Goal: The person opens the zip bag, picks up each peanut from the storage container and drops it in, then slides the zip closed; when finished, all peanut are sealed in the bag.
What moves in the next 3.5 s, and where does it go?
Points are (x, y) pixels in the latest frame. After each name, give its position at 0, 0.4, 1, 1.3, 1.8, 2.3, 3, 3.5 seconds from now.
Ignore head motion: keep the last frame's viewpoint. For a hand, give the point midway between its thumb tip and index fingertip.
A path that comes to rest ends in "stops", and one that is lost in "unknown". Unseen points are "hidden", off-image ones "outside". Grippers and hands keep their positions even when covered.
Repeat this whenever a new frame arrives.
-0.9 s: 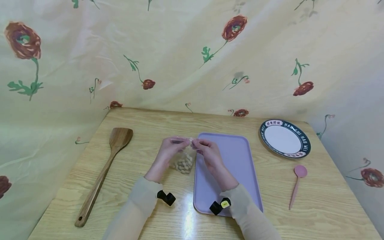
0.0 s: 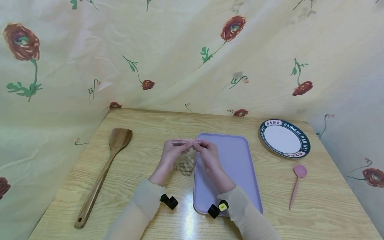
left hand: (197, 142) (197, 143) (196, 142) (194, 141) (190, 140) (187, 138) (184, 137) (184, 137)

